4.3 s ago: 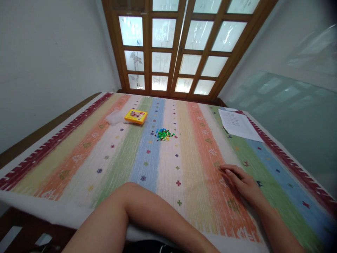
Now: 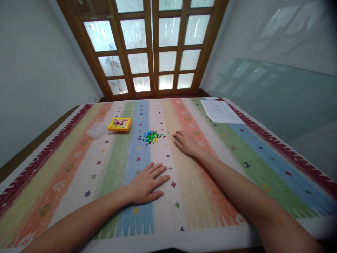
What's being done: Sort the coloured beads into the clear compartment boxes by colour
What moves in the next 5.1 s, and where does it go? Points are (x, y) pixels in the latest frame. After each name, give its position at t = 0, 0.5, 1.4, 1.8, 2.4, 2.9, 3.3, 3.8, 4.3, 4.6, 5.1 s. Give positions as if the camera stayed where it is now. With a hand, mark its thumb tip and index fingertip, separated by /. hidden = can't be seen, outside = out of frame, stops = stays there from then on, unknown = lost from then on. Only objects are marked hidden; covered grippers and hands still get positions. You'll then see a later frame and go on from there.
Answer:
left hand: (163, 196)/(170, 179) (161, 190)/(169, 179) (161, 186)/(170, 178) (165, 156)/(170, 150) (169, 142)/(169, 134) (169, 142)/(171, 135) (164, 139)/(164, 137) stops

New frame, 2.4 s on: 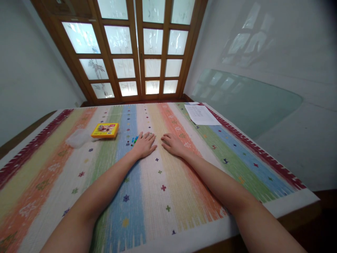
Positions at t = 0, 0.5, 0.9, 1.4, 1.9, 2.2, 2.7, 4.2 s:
left hand: (157, 146)/(157, 137) (157, 145)/(159, 139) (152, 142)/(152, 141) stops

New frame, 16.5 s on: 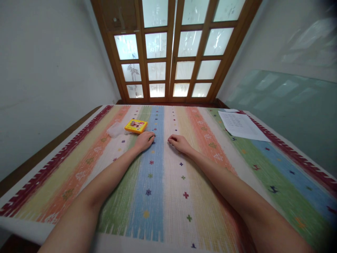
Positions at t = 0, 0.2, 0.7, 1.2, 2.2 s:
translucent plastic container: (116, 129) (116, 129) (116, 130) (117, 131) (130, 145)
left hand: (155, 138)/(156, 137) (138, 135)/(140, 133) unknown
right hand: (170, 140)/(169, 143) (158, 133)/(158, 136) (138, 123)/(145, 124) (138, 123)/(141, 122) (137, 135)/(132, 126)

